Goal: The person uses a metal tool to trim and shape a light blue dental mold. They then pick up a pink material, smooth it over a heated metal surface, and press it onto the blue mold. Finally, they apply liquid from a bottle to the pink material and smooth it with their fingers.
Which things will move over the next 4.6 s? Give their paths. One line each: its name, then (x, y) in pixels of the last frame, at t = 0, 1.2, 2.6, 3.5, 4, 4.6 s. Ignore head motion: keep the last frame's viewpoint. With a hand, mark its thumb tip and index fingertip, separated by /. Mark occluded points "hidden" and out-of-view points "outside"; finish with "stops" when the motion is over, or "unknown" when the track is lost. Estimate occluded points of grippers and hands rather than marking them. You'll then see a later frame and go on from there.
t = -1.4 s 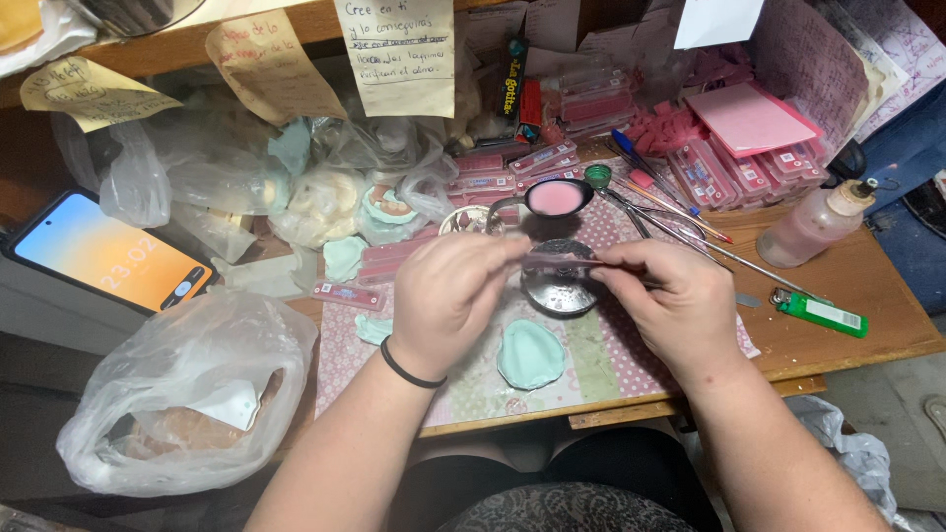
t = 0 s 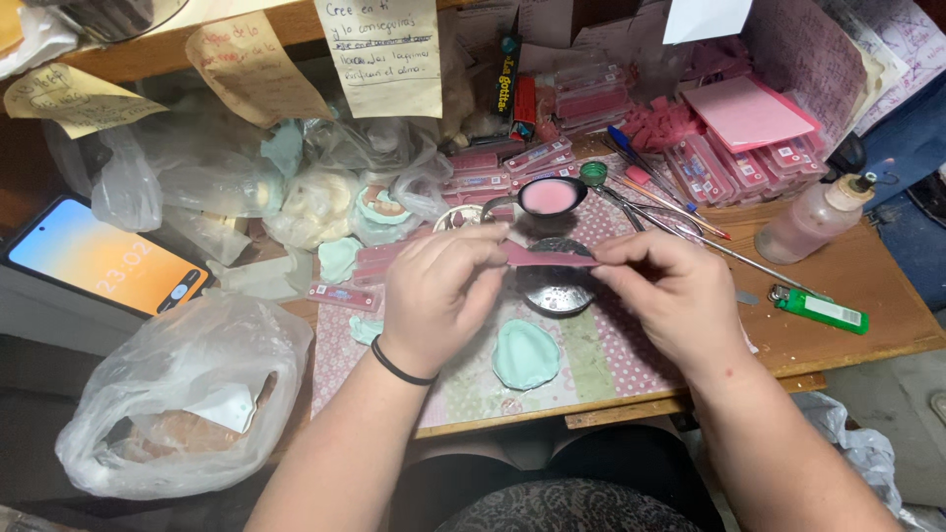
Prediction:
pink wax sheet: (550, 257) (583, 261) (527, 347) (521, 346) (520, 344) (522, 351)
left hand: (503, 260)/(510, 259) (529, 271)/(534, 268) (480, 382)/(486, 387) (493, 382)/(495, 396) (505, 386)/(513, 374) (534, 387)/(480, 309)
right hand: (600, 269)/(603, 261) (640, 253)/(640, 249) (589, 344)/(580, 340) (573, 359)/(566, 355) (553, 393)/(530, 365) (560, 390)/(539, 372)

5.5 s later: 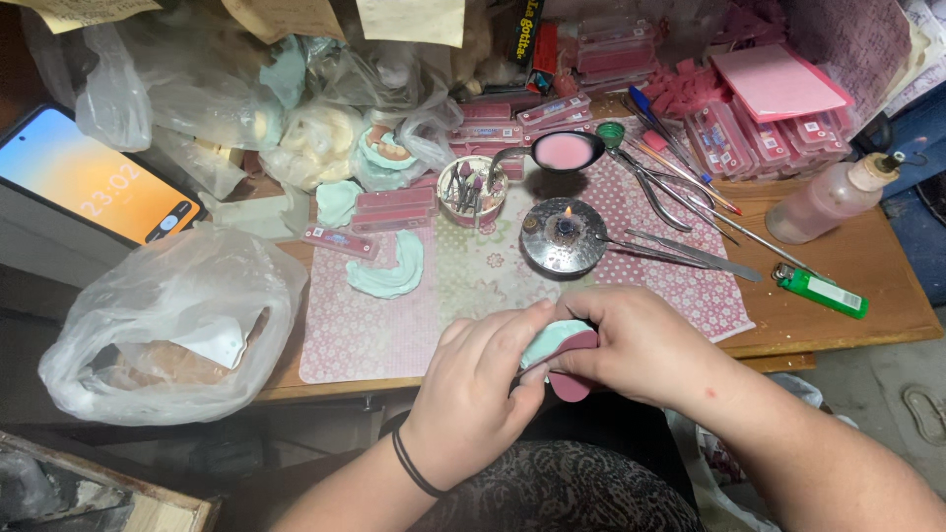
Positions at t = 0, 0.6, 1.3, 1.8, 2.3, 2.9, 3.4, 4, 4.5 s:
pink wax sheet: (571, 362) (563, 359) (548, 369) (572, 370) (566, 356) (579, 360) (544, 371) (564, 352) (534, 326)
light blue dental mold: (553, 341) (553, 329) (521, 377) (541, 382) (562, 387) (540, 350) (509, 349) (538, 336) (508, 307)
left hand: (534, 365)/(547, 310) (531, 351)/(546, 311) (527, 362)/(523, 287) (538, 399)/(579, 384) (547, 380)/(566, 353) (507, 375)/(544, 356) (546, 363)/(550, 342) (549, 351)/(560, 330) (505, 324)/(528, 289)
right hand: (550, 366)/(548, 336) (551, 350)/(548, 321) (580, 374)/(563, 347) (599, 388)/(575, 357) (573, 386)/(566, 353) (597, 383)/(583, 360) (600, 381)/(570, 363) (572, 349)/(570, 318) (795, 211)/(849, 207)

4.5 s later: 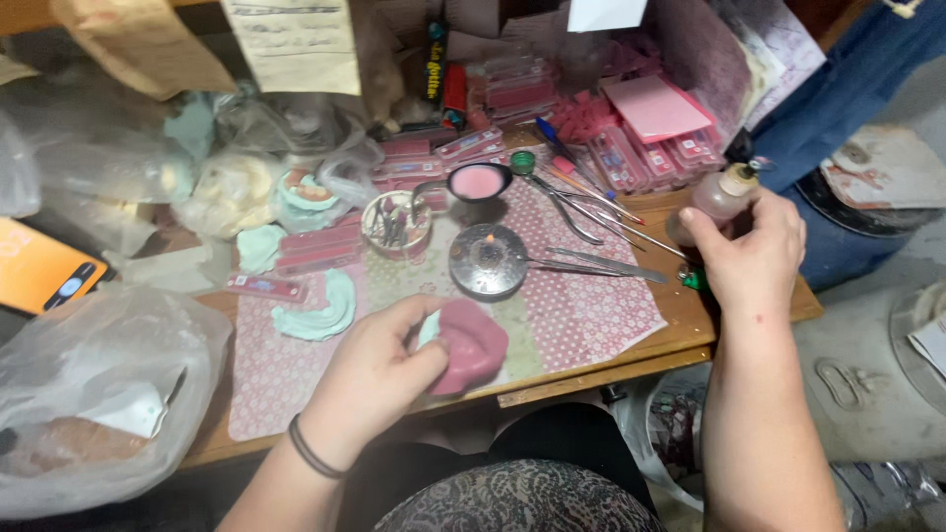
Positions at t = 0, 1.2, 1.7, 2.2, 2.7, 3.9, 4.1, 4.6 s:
pink wax sheet: (466, 347) (472, 319) (456, 317) (453, 316) (457, 319) (469, 410) (476, 392) (485, 379)
light blue dental mold: (433, 332) (445, 310) (424, 303) (421, 302) (426, 304) (473, 364) (487, 412) (475, 395)
translucent plastic bottle with nozzle: (715, 204) (522, 339) (537, 354) (527, 352) (531, 338) (698, 212) stops
left hand: (436, 350)/(457, 313) (447, 330)/(466, 298) (427, 322)/(444, 308) (425, 321)/(445, 294) (425, 326)/(447, 297) (473, 383)/(495, 355) (470, 352)/(477, 320) (478, 418)/(483, 358)
right hand: (687, 216)/(729, 208) (506, 370)/(530, 311) (524, 383)/(544, 328) (514, 381)/(536, 318) (522, 365)/(541, 315) (506, 408)/(471, 383) (499, 415)/(487, 379) (500, 412)/(500, 360)

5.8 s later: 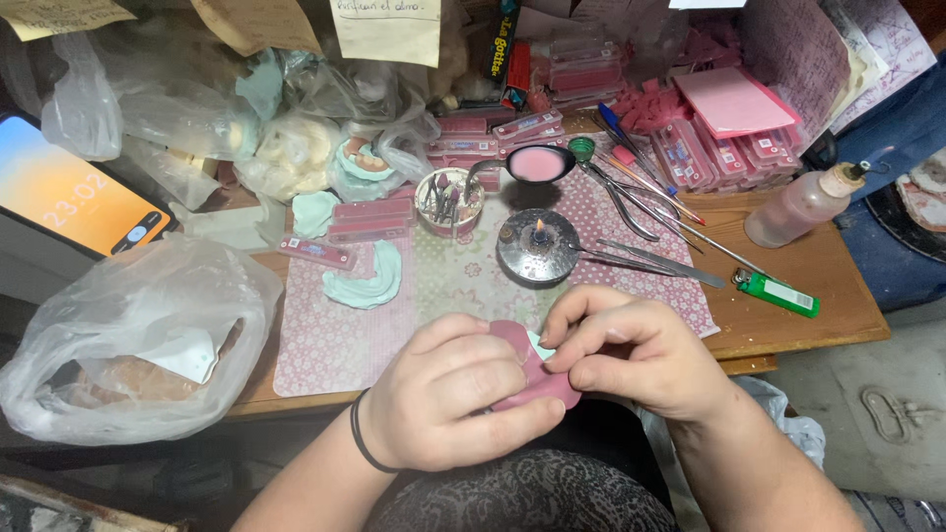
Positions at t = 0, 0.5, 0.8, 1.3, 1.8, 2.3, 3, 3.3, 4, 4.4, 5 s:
pink wax sheet: (532, 372) (543, 369) (539, 359) (554, 408) (544, 405) (549, 401) (561, 387) (557, 381) (534, 375) (541, 403) (510, 355)
light blue dental mold: (541, 349) (528, 387) (539, 378) (554, 430) (559, 444) (561, 430) (558, 411) (560, 406) (534, 394) (532, 406) (516, 348)
left hand: (539, 397)/(558, 408) (546, 399)/(535, 354) (544, 419)/(528, 315) (562, 454)/(561, 376) (557, 470)/(567, 416) (567, 460)/(558, 411) (562, 445)/(551, 384) (560, 436)/(559, 380) (548, 436)/(536, 347) (483, 433)/(514, 319) (507, 362)/(505, 329)
right hand: (569, 375)/(555, 370) (561, 419)/(541, 346) (573, 390)/(579, 339) (574, 427)/(578, 391) (569, 431)/(568, 417) (572, 433)/(580, 405) (569, 431)/(580, 383) (570, 424)/(573, 382) (550, 395)/(556, 357) (580, 417)/(560, 399) (762, 219)/(871, 181)

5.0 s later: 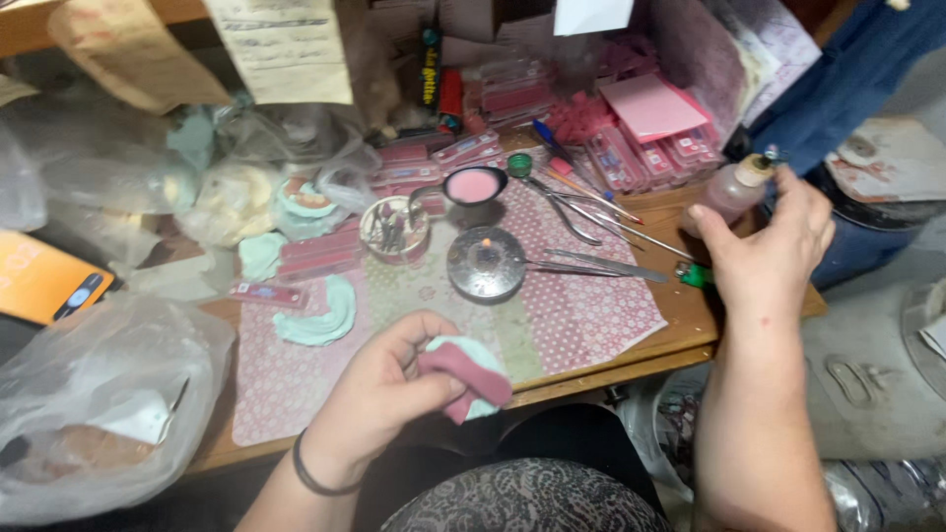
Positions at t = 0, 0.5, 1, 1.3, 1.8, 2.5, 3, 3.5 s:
pink wax sheet: (464, 377) (441, 324) (434, 320) (436, 319) (434, 319) (446, 357) (469, 398) (477, 416)
light blue dental mold: (470, 369) (433, 318) (425, 312) (427, 310) (429, 315) (436, 371) (477, 413) (483, 427)
translucent plastic bottle with nozzle: (730, 195) (566, 326) (507, 358) (491, 360) (588, 309) (681, 213) stops
left hand: (462, 385)/(457, 352) (428, 338)/(415, 313) (422, 337)/(378, 289) (430, 337)/(383, 290) (429, 336)/(376, 287) (447, 340)/(412, 286) (444, 351)/(451, 309) (492, 462)/(495, 391)
right hand: (694, 215)/(783, 170) (552, 359)/(593, 290) (500, 389)/(524, 325) (485, 392)/(507, 326) (567, 331)/(606, 282) (680, 252)/(712, 208) (495, 416)/(480, 370) (505, 445)/(504, 394)

